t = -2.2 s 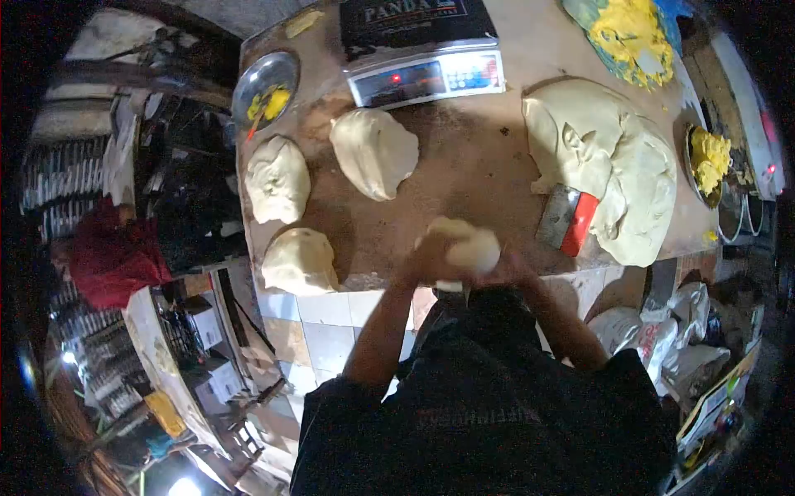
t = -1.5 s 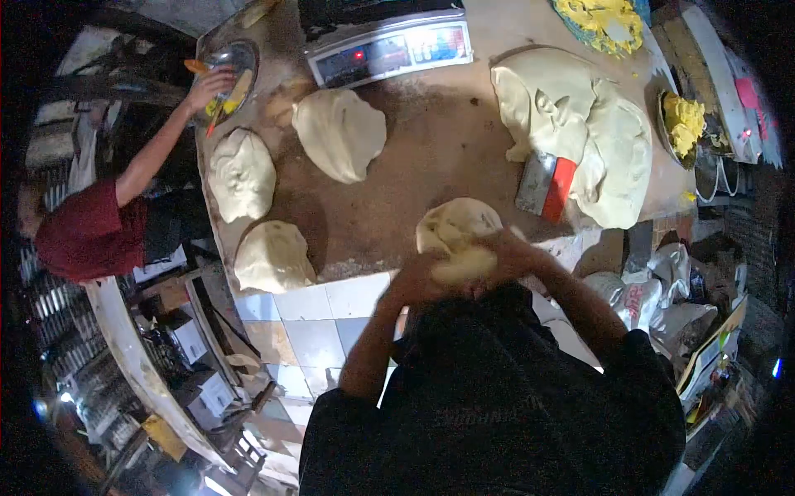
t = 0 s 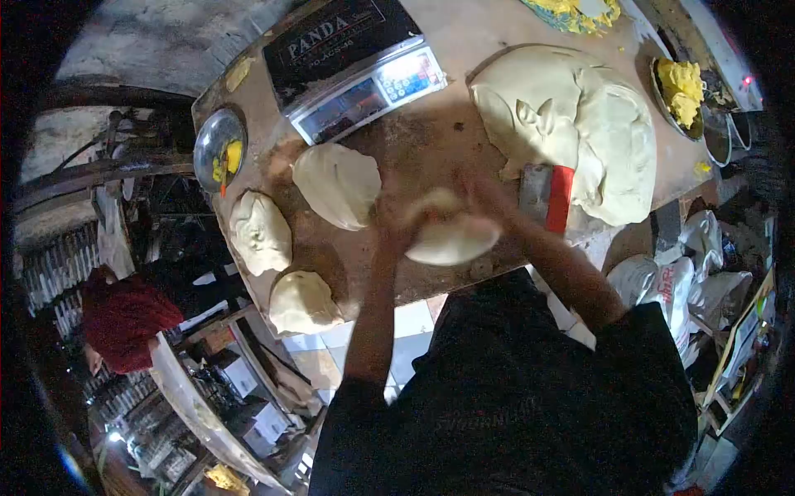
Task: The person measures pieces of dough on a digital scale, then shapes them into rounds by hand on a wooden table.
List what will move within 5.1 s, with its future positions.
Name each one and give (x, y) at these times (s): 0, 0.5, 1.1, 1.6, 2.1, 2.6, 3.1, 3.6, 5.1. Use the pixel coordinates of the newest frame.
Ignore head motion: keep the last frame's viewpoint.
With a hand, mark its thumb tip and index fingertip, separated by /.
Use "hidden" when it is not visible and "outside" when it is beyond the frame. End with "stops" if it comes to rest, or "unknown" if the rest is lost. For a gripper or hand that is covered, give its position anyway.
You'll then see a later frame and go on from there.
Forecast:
pale dough portion: (447, 233) (448, 206) (463, 240) (447, 201) (438, 222) (440, 268) (433, 275) (424, 240) (399, 260)
left hand: (421, 209)/(410, 202) (465, 208)/(444, 177) (465, 324)/(471, 281) (444, 186)/(411, 156) (426, 215)/(398, 172) (434, 292)/(404, 263) (424, 294)/(398, 268) (408, 270)/(380, 241) (350, 322)/(368, 293)
right hand: (441, 206)/(443, 182) (456, 215)/(464, 182) (474, 304)/(464, 273) (424, 148)/(415, 136) (468, 180)/(467, 165) (415, 291)/(413, 257) (375, 326)/(365, 291) (436, 275)/(428, 249) (382, 245)/(374, 240)

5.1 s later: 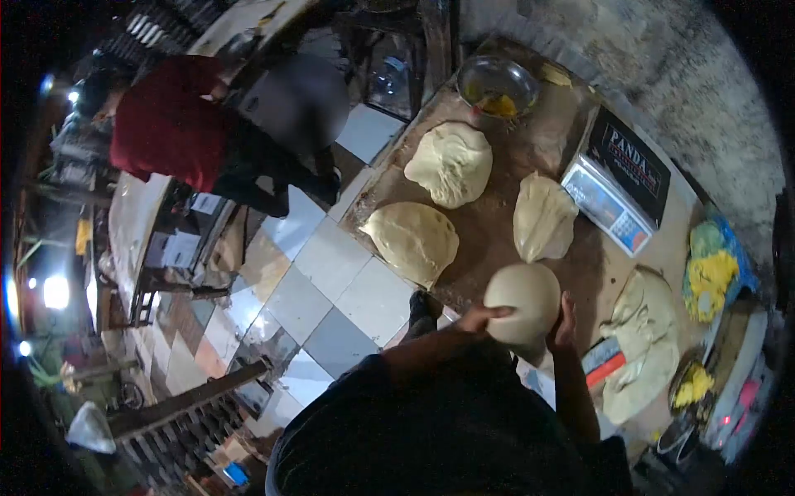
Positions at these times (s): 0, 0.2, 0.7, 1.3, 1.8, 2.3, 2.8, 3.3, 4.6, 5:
pale dough portion: (522, 304) (430, 289) (360, 243) (391, 224) stops
pale dough portion: (412, 241) (412, 241) (465, 276) (548, 319) (590, 297) (514, 342) (534, 347) (561, 311) (586, 316) (525, 339)
left hand: (509, 313)/(516, 305) (387, 305)/(404, 278) (319, 251)/(341, 232) (417, 242)/(375, 219) (606, 321)/(625, 295) (518, 362)/(531, 337) (514, 377)/(529, 356) (586, 327)/(595, 304) (605, 328)/(617, 303) (535, 363)/(542, 345)
right hand: (566, 295)/(551, 284) (502, 278)/(488, 266) (518, 289)/(513, 267) (525, 348)/(532, 332) (590, 333)/(604, 329) (517, 371)/(528, 349) (521, 384)/(531, 364) (564, 322)/(569, 313) (606, 353)/(602, 340) (523, 375)/(537, 346)

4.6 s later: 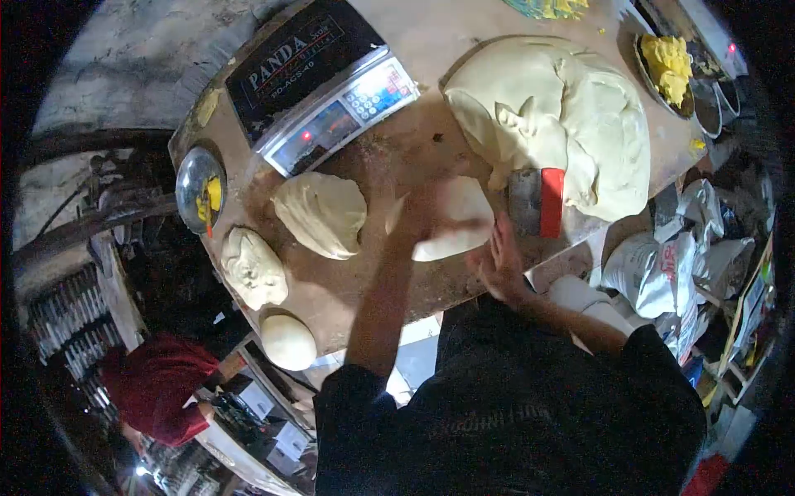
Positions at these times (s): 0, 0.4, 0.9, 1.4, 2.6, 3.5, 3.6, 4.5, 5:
pale dough portion: (447, 218) (433, 296) (460, 276) (438, 232) (404, 280) (349, 302) (311, 328) (235, 288) (243, 277)
pale dough portion: (255, 268) (255, 268) (255, 268) (255, 268) (255, 268) (255, 268) (255, 268) (212, 329) (426, 270)
left hand: (468, 214)/(452, 167) (451, 322)/(446, 290) (468, 328)/(461, 305) (438, 228)/(414, 191) (398, 293)/(362, 266) (332, 347)/(325, 315) (293, 375)/(296, 340) (221, 317)/(221, 300) (230, 287)/(202, 304)
right hand: (510, 223)/(501, 200) (456, 338)/(440, 301) (460, 360)/(455, 325) (417, 203)/(408, 194) (370, 279)/(367, 265) (342, 290)/(345, 274) (295, 316)/(295, 297) (213, 399)/(193, 332) (487, 296)/(451, 266)

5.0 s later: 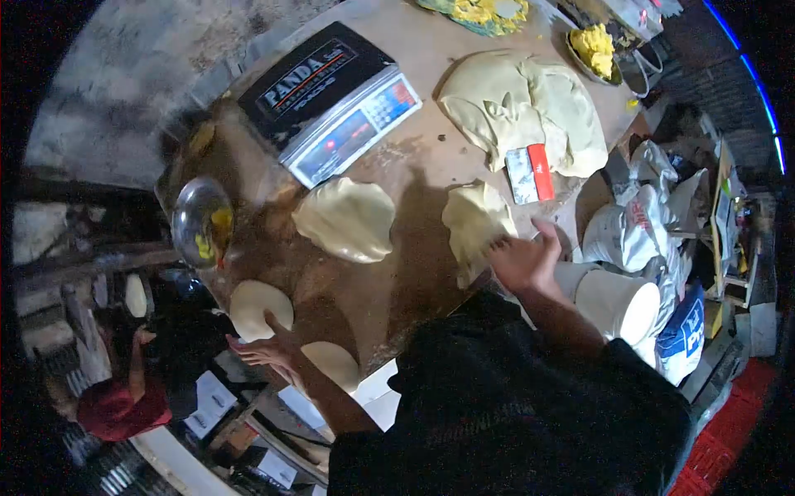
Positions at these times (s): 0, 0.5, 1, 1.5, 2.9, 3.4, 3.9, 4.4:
pale dough portion: (477, 227) (467, 191) (468, 285) (487, 273) (491, 263) (474, 202) (485, 258) (468, 237)
left hand: (260, 310)/(228, 335) (510, 194)/(497, 160) (508, 329)/(491, 304) (502, 320)/(491, 294) (514, 318)/(501, 291) (505, 198)/(479, 168) (504, 278)/(481, 278) (465, 248)/(443, 234)
right hand: (539, 220)/(500, 213) (544, 240)/(535, 223) (492, 313)/(484, 302) (519, 314)/(505, 303) (525, 310)/(510, 287) (493, 197)/(494, 179) (500, 283)/(485, 266) (482, 216)/(475, 197)

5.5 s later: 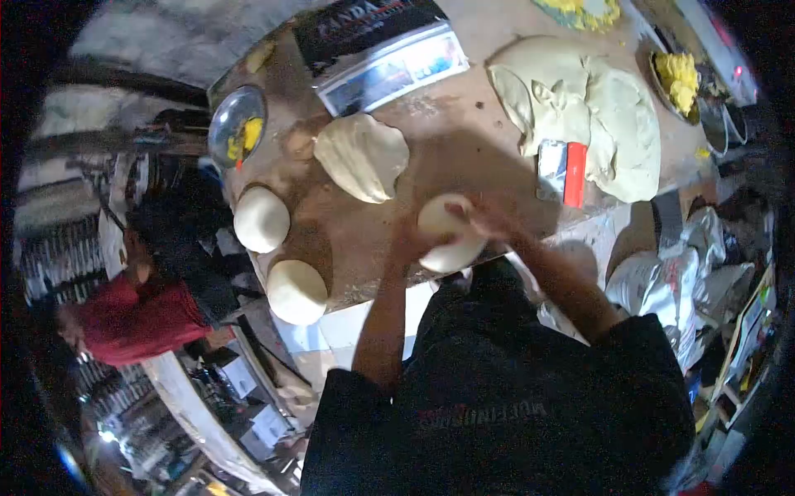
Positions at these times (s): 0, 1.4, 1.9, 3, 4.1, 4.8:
pale dough portion: (451, 232) (320, 213) (287, 150) stops
pale dough portion: (361, 156) (361, 156) (354, 152) (462, 149) (447, 240) (423, 244)
left hand: (456, 245)/(435, 207) (269, 241)/(289, 207) (307, 212)/(312, 203) (499, 164)/(486, 129) (440, 281)/(419, 252) (453, 277)/(437, 252)
right hand: (447, 206)/(443, 195) (398, 158)/(390, 150) (357, 158)/(374, 153) (525, 196)/(525, 175) (488, 265)/(470, 243) (454, 257)/(443, 242)

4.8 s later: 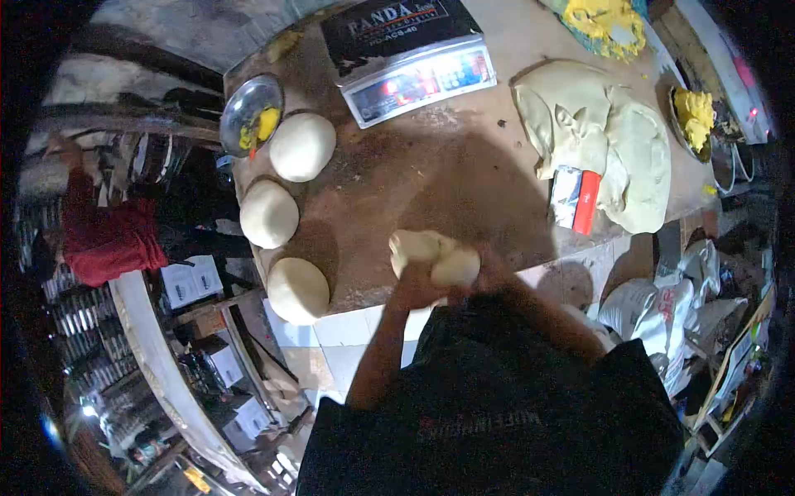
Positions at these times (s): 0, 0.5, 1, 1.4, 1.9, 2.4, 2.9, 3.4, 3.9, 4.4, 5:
pale dough portion: (435, 258) (451, 248) (444, 188) (438, 253) (458, 250) (453, 170) (446, 269) (484, 250) (475, 177) (462, 181) (425, 253)
left hand: (461, 293)/(446, 266) (460, 317)/(452, 290) (440, 162)/(426, 145) (459, 276)/(445, 244) (464, 305)/(462, 276) (447, 124)/(433, 119) (470, 296)/(458, 273) (484, 307)/(480, 281) (474, 190)/(453, 155) (474, 172)/(455, 131) (428, 239)/(394, 209)
right hand: (464, 273)/(453, 257) (462, 304)/(456, 278) (488, 178)/(486, 174) (452, 255)/(442, 236) (471, 306)/(458, 273) (502, 140)/(508, 137) (461, 293)/(454, 264) (495, 301)/(486, 274) (451, 154)/(452, 144) (495, 178)/(497, 164) (414, 214)/(414, 187)

